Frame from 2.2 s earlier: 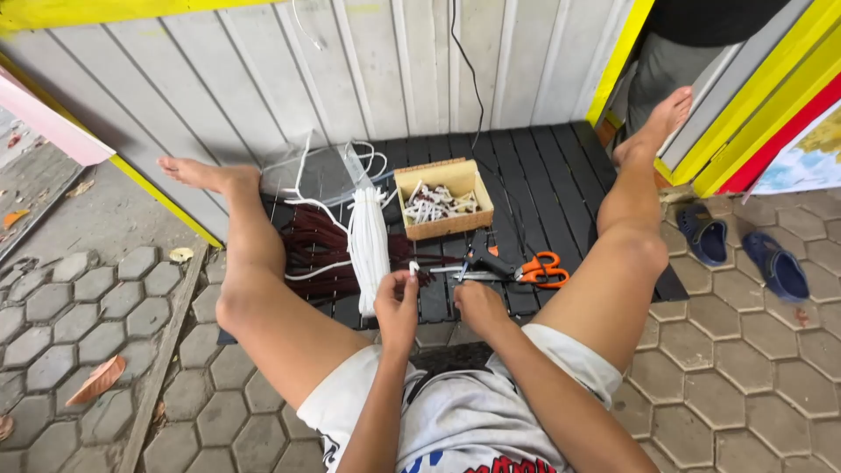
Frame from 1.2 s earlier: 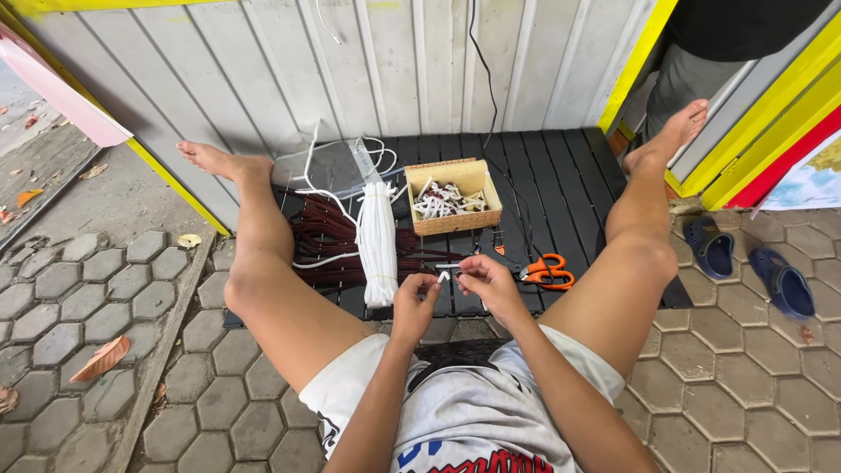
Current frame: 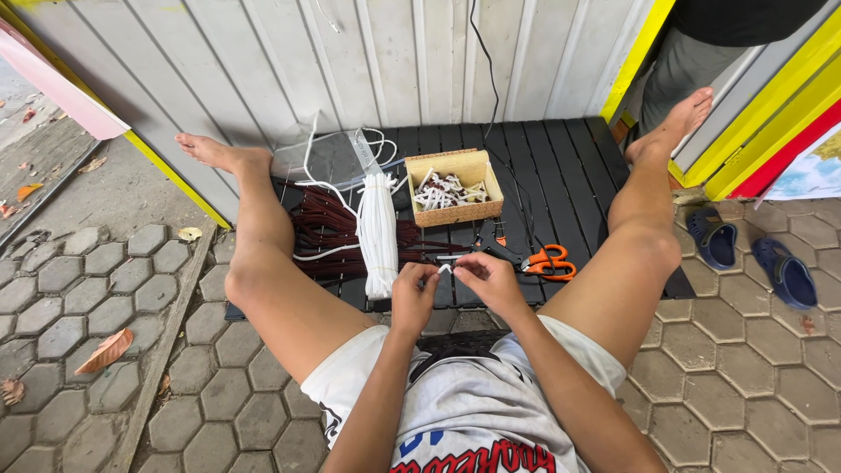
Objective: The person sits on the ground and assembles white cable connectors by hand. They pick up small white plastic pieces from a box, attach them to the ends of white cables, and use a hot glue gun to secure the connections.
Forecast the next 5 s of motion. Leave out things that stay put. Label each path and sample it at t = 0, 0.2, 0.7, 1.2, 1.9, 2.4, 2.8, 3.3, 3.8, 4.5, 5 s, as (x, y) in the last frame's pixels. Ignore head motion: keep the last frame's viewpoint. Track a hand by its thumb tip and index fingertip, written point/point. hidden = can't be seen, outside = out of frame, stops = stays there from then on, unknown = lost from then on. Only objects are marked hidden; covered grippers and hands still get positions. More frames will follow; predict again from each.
small white and maroon cord knot: (444, 269) (445, 270) (447, 270) (447, 271) (443, 269) (460, 287) (433, 264) (442, 267) (443, 269) (443, 257) (447, 205)
left hand: (436, 274)/(438, 273) (438, 275)/(441, 274) (439, 276)/(441, 274) (438, 275)/(441, 275) (434, 272)/(437, 272) (452, 291)/(452, 291) (430, 275)/(432, 275) (438, 276)/(439, 275) (440, 278)/(441, 276) (438, 265)/(438, 264) (452, 210)/(453, 201)
right hand: (453, 270)/(454, 261) (452, 273)/(453, 264) (454, 272)/(455, 266) (456, 272)/(457, 267) (446, 285)/(450, 264) (466, 264)/(462, 265) (454, 294)/(455, 291) (454, 277)/(456, 269) (451, 278)/(449, 274) (452, 285)/(451, 289) (479, 263)/(477, 279)

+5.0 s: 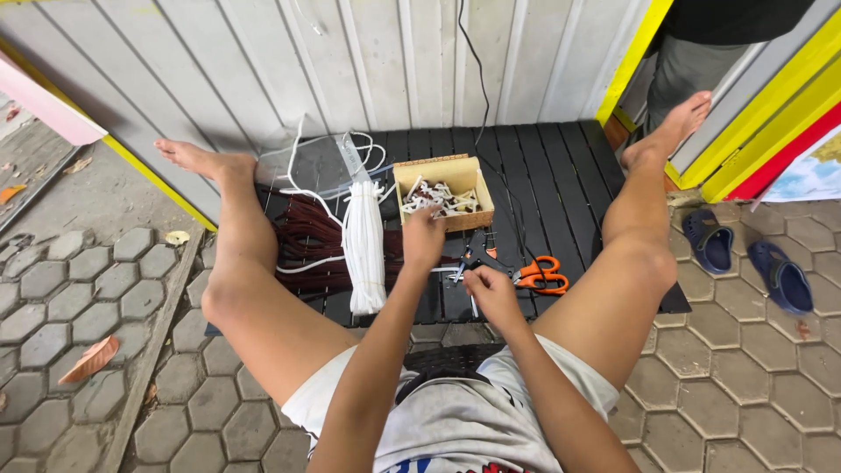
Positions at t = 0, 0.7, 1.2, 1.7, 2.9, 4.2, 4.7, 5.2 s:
short maroon cord piece: hidden hidden hidden hidden (413, 285) (433, 285) (423, 289) (432, 291)
left hand: (441, 217)/(442, 207) (440, 291)/(447, 298) (440, 292)/(442, 301) (450, 334)/(436, 337) (419, 297)/(419, 297) (431, 290)/(433, 285) (422, 283)/(425, 285) (431, 289)/(432, 287)
right hand: (467, 273)/(465, 289) (438, 300)/(447, 294) (443, 301)/(452, 291) (486, 263)/(479, 263) (431, 279)/(430, 276) (438, 284)/(437, 280) (427, 293)/(423, 289) (434, 292)/(431, 296)

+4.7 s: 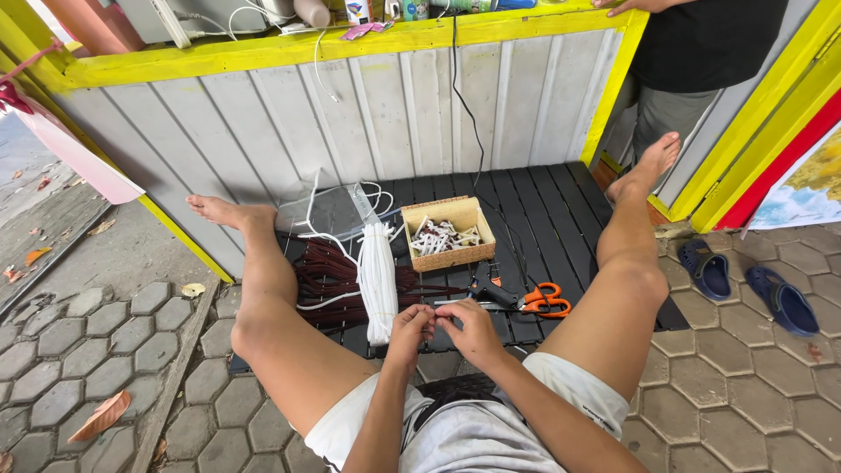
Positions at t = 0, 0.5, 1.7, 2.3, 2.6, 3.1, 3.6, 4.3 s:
short white cord piece: hidden hidden hidden (475, 319) (447, 308) (447, 315) (454, 317) (452, 320)
short maroon cord piece: (434, 315) (442, 317) (449, 335) (431, 329) (441, 323) (441, 323) hidden hidden
left hand: (432, 310)/(435, 313) (441, 316)/(442, 314) (449, 335)/(454, 333) (431, 315)/(429, 317) (441, 316)/(442, 309) (445, 318)/(446, 317) (453, 323)/(454, 317) (447, 322)/(453, 319)
right hand: (438, 318)/(434, 314) (444, 316)/(442, 320) (448, 334)/(455, 329) (477, 334)/(485, 338) (450, 325)/(454, 325) (452, 312)/(452, 315) (454, 310)/(451, 311) (453, 316)/(452, 318)

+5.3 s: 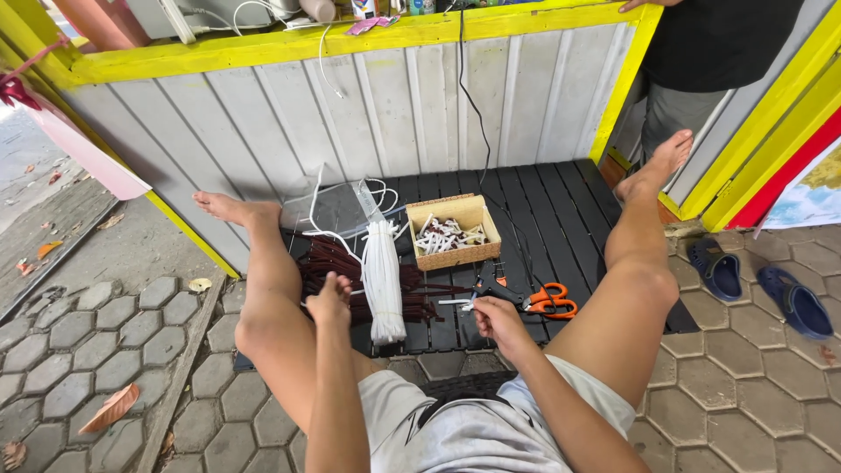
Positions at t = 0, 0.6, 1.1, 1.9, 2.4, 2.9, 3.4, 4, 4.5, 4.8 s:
short white cord piece: (468, 306) (463, 307) (462, 311) (451, 316) (442, 306) (431, 305) stops
black hot glue gun: (502, 294) (502, 294) (502, 294) (502, 294) (493, 295) (487, 289) (464, 294) stops
left hand: (331, 272)/(334, 279) (331, 295)/(304, 312) (353, 293)/(352, 282) (450, 321)/(451, 314) (439, 315)/(441, 319) (427, 311)/(431, 312) (419, 307)/(423, 309) stops
right hand: (474, 302)/(471, 307) (468, 302)/(466, 309) (466, 307)/(465, 317) (457, 311)/(460, 319) (489, 296)/(494, 272) (487, 297)/(478, 280) (461, 306)/(472, 318) (457, 309)/(467, 327) stops

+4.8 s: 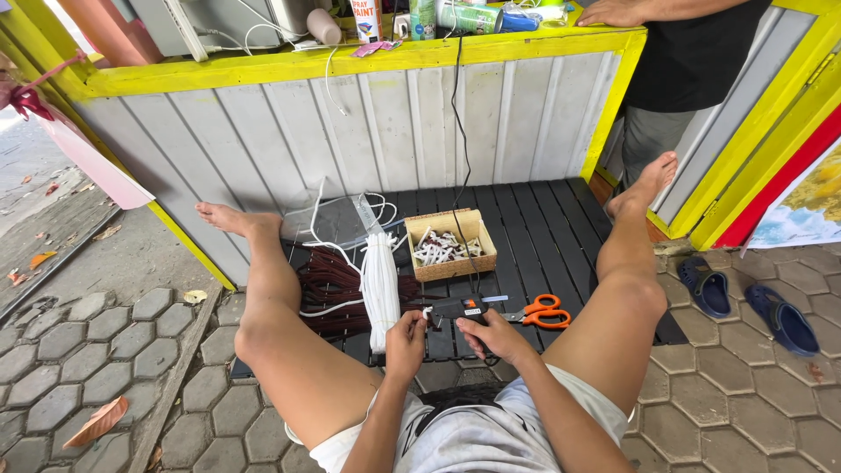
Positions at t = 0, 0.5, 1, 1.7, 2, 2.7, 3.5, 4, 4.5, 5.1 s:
short white cord piece: (427, 311) (426, 311) (427, 314) (425, 312) (426, 312) (425, 313) (380, 308) (406, 313) (422, 311) (438, 312)
black hot glue gun: (460, 309) (462, 308) (460, 311) (461, 311) (461, 310) (461, 313) (472, 307) (499, 304) stops
left hand: (419, 318)/(426, 320) (417, 318)/(424, 319) (420, 319)/(426, 321) (417, 317)/(423, 319) (418, 318)/(423, 319) (417, 319)/(423, 321) (380, 310)/(386, 310) (409, 317)/(414, 315) (423, 314)/(428, 314) (432, 319)/(436, 320)
right hand: (457, 322)/(463, 337) (457, 321)/(465, 337) (454, 329)/(469, 342) (455, 329)/(469, 340) (455, 328)/(470, 342) (454, 329)/(470, 342) (472, 326)/(479, 304) (443, 324)/(440, 323) (432, 331)/(435, 331) (458, 311)/(460, 309)

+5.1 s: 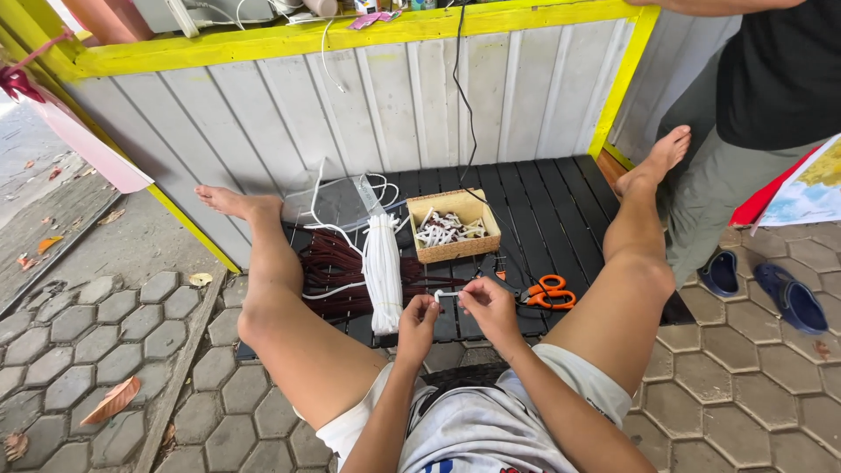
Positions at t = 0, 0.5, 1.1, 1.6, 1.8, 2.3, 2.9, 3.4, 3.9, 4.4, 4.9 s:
right hand: (460, 293)/(463, 292) (455, 295)/(454, 290) (451, 298)/(448, 294) (450, 296)/(449, 293) (451, 296)/(448, 293) (463, 288)/(454, 287) (447, 315)/(438, 313) (449, 315)/(450, 331) (454, 303)/(457, 329) (455, 299)/(449, 288) (441, 339)/(442, 349)

